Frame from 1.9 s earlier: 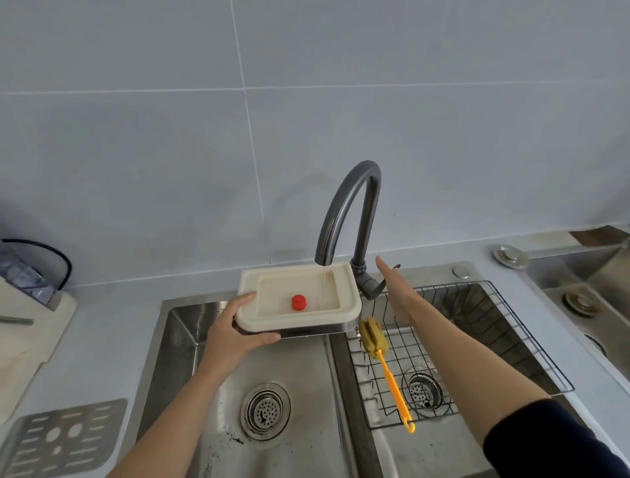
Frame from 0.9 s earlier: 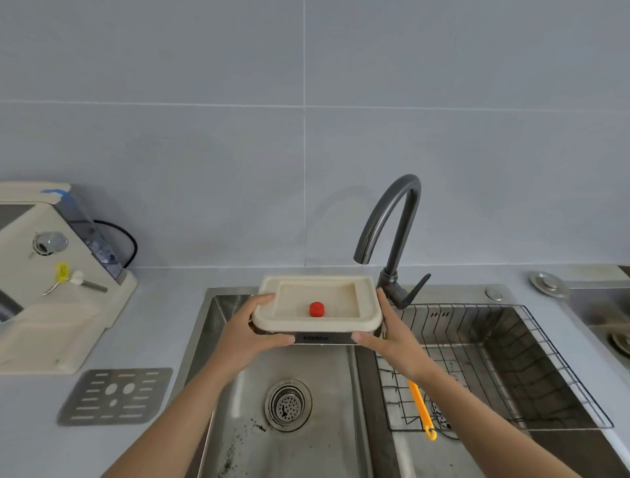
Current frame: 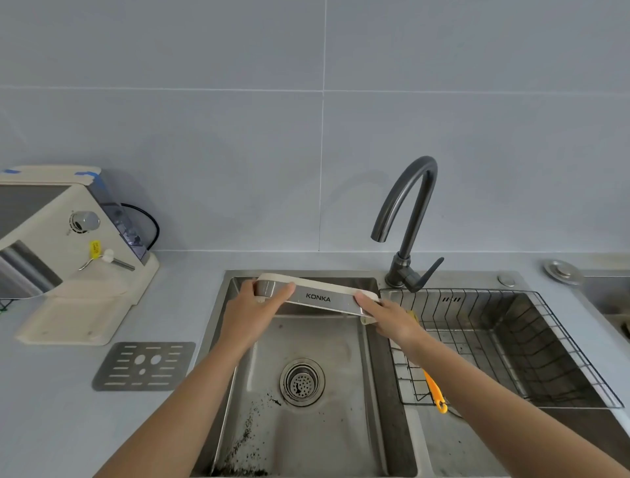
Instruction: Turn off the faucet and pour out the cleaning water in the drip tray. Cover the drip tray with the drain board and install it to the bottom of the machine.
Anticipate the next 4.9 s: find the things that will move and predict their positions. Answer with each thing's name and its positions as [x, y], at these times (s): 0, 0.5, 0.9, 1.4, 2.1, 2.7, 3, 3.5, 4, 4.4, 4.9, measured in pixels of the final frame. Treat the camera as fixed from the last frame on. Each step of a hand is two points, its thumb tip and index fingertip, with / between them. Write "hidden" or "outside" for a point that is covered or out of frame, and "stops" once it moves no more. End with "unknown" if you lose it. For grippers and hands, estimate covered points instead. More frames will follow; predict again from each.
cream drip tray with red float: [317, 298] [315, 341] [310, 306] [309, 348] [310, 307] [312, 317] [294, 293] [235, 310] [121, 379] [97, 429] [97, 438]
left hand: [292, 282]/[264, 276] [292, 300]/[269, 320] [282, 264]/[257, 292] [286, 306]/[265, 334] [278, 265]/[253, 292] [278, 280]/[262, 306] [245, 276]/[253, 306] [182, 324]/[188, 325] [48, 395]/[71, 379] [23, 443]/[44, 429] [34, 446]/[30, 449]
right hand: [356, 293]/[356, 306] [342, 304]/[363, 333] [344, 269]/[359, 299] [341, 309]/[354, 330] [349, 271]/[353, 300] [344, 283]/[350, 310] [326, 277]/[334, 280] [268, 305]/[269, 281] [166, 389]/[169, 360] [136, 443]/[156, 406] [141, 441]/[160, 417]

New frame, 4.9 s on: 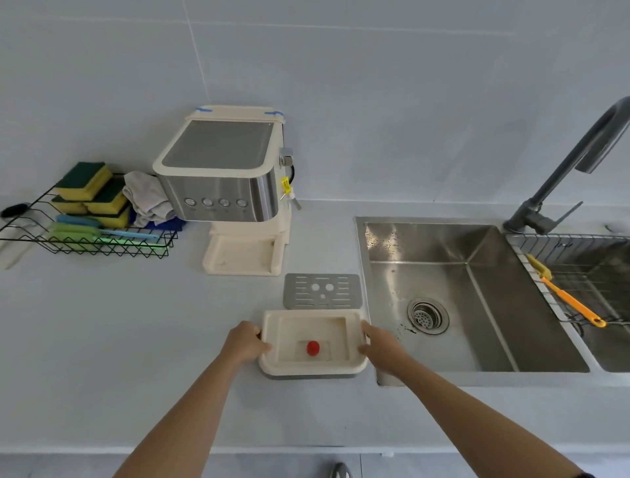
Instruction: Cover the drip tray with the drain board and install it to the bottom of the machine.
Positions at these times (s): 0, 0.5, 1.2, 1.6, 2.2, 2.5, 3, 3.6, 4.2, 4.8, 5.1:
cream drip tray with red float: [313, 344] [312, 345] [312, 345] [312, 345] [312, 345] [312, 345] [312, 345] [312, 345] [312, 345] [309, 318] [290, 289]
slotted metal drain board: [323, 292] [322, 291] [321, 297] [320, 292] [321, 277] [317, 308] [312, 336] [313, 340] [313, 340] [309, 314] [290, 285]
left hand: [269, 347]/[265, 350] [299, 300]/[295, 272] [304, 309]/[301, 273] [302, 303]/[298, 270] [307, 275]/[291, 254] [301, 308]/[284, 287] [293, 334]/[273, 315] [291, 337]/[270, 313] [289, 380]/[262, 337] [286, 351]/[266, 318] [272, 321]/[251, 292]
right hand: [360, 344]/[360, 329] [353, 296]/[353, 271] [341, 308]/[344, 269] [344, 305]/[347, 272] [348, 282]/[359, 255] [346, 314]/[355, 282] [337, 343]/[346, 310] [339, 345]/[347, 311] [329, 380]/[362, 313] [325, 348]/[350, 291] [311, 311]/[322, 264]

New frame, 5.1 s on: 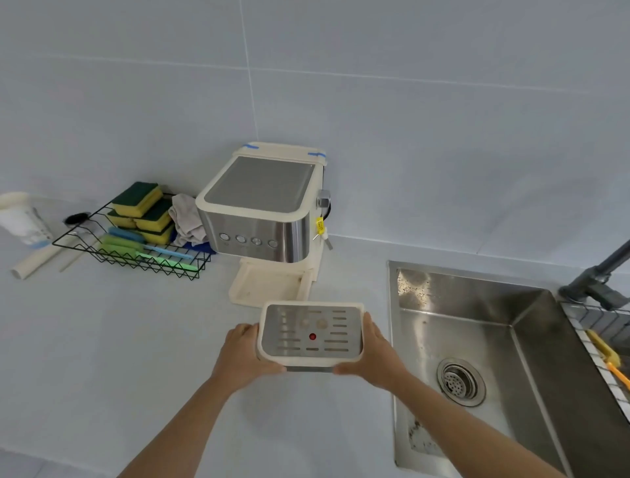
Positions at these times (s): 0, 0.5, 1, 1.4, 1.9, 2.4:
cream drip tray with red float: [312, 336] [267, 307] [267, 302] [270, 296] stops
slotted metal drain board: [312, 331] [265, 302] [264, 297] [268, 291] stops
left hand: [289, 372]/[272, 333] [238, 332]/[230, 305] [237, 320]/[233, 296] [242, 313]/[237, 288] [244, 310]/[237, 282] [246, 306]/[234, 272]
right hand: [331, 367]/[348, 315] [274, 333]/[299, 289] [268, 324]/[299, 288] [273, 317]/[302, 290] [278, 315]/[306, 290] [277, 317]/[314, 283]

